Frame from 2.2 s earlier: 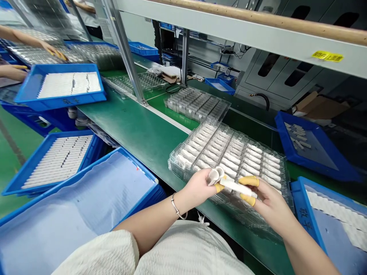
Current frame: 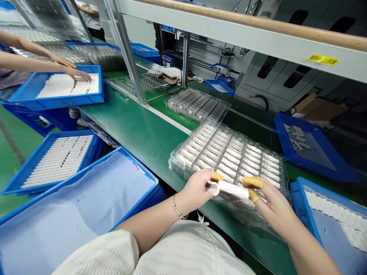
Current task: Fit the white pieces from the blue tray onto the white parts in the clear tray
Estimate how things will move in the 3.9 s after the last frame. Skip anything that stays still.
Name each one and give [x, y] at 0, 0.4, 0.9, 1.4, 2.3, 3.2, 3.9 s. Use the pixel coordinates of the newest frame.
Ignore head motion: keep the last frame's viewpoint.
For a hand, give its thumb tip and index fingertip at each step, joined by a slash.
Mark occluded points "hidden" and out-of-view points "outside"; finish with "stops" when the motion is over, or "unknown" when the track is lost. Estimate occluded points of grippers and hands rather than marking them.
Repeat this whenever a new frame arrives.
white plastic piece: [234, 190] [232, 183] [237, 147] hidden hidden hidden hidden
white plastic piece: [213, 188] [213, 182] [209, 172] [220, 176] [236, 188] [243, 151] [239, 140]
left hand: [217, 187]/[221, 182] [216, 179]/[221, 174] [214, 173]/[217, 167] [218, 182]/[218, 179] [230, 198]/[228, 188] [217, 173]/[217, 157] [216, 172]/[219, 162]
right hand: [252, 191]/[243, 182] [232, 186]/[228, 181] [239, 149]/[239, 147] [227, 182]/[223, 170] [248, 194]/[244, 184] [243, 155]/[243, 151] [242, 143]/[244, 143]

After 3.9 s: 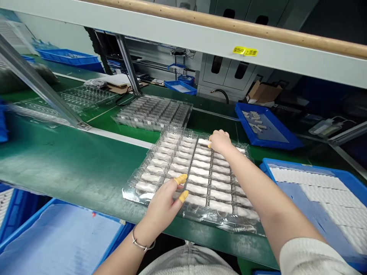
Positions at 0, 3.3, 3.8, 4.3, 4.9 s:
bunch of white plastic pieces: hidden [360, 229] hidden hidden [229, 273]
right hand: [209, 145]/[211, 144] [355, 230]/[359, 231] unknown

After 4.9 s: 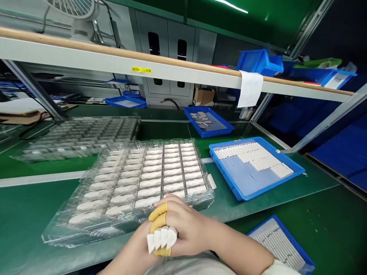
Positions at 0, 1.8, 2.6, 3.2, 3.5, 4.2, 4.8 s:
bunch of white plastic pieces: [162, 239] [161, 234] [156, 207] [157, 217] [155, 219] [151, 220] [137, 222]
left hand: [171, 239]/[174, 237] [163, 239]/[167, 238] [172, 214]/[173, 195] [166, 219]/[166, 203] [164, 221]/[162, 219] [158, 217]/[159, 206] [151, 223]/[155, 207]
right hand: [157, 261]/[149, 238] [164, 244]/[155, 237] [169, 205]/[168, 203] [161, 217]/[159, 210] [165, 216]/[164, 206] [170, 207]/[172, 202] [182, 213]/[175, 214]

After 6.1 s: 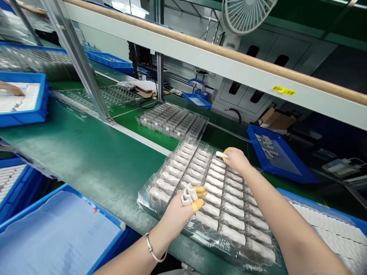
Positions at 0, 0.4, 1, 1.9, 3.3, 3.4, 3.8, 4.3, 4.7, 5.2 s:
bunch of white plastic pieces: [189, 196] [189, 197] [211, 240] [193, 247] [156, 225] [161, 228] [163, 219] [146, 215] [175, 228] [168, 238]
white plastic piece: hidden hidden [229, 240] [221, 249] [186, 217] [187, 224] [188, 215] [182, 204] hidden hidden
white plastic piece: hidden hidden hidden hidden hidden hidden hidden hidden [183, 218] [199, 227]
left hand: [205, 200]/[203, 189] [208, 201]/[202, 189] [229, 249]/[224, 234] [216, 265]/[216, 234] [174, 229]/[176, 202] [179, 228]/[182, 208] [181, 218]/[181, 206] [167, 215]/[165, 197] [183, 237]/[181, 231] [194, 249]/[190, 232]
right hand: [225, 157]/[225, 156] [228, 155]/[226, 154] [240, 253]/[233, 237] [238, 270]/[230, 265] [191, 217]/[191, 207] [195, 218]/[194, 209] [191, 218]/[193, 212] [182, 207]/[186, 207] [185, 223]/[183, 209] [212, 223]/[208, 211]

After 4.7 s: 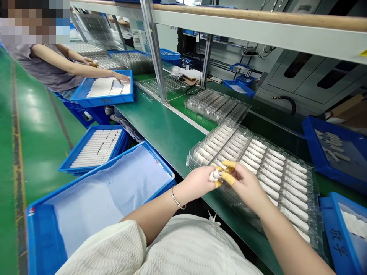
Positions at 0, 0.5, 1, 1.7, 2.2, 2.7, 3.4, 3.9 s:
bunch of white plastic pieces: [214, 176] [211, 177] [209, 179] [206, 174] [197, 164] [217, 173] [233, 182] [233, 180]
white plastic piece: [221, 172] [234, 178] [232, 182] [227, 179] [225, 162] hidden hidden hidden
left hand: [220, 183]/[218, 180] [230, 187]/[227, 181] [227, 188]/[228, 174] [224, 181]/[219, 182] [213, 167]/[210, 159] [218, 186]/[221, 161] [225, 183]/[227, 173] [227, 184]/[225, 186]
right hand: [223, 174]/[221, 166] [247, 177]/[243, 173] [247, 196]/[239, 194] [235, 187]/[232, 179] [228, 165]/[230, 165] [217, 176]/[217, 172] [247, 194]/[243, 192] [243, 187]/[240, 177]

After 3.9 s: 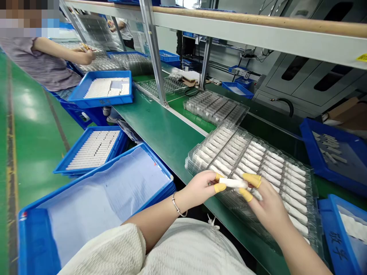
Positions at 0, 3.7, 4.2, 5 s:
right hand: [244, 191]/[240, 180] outside outside outside

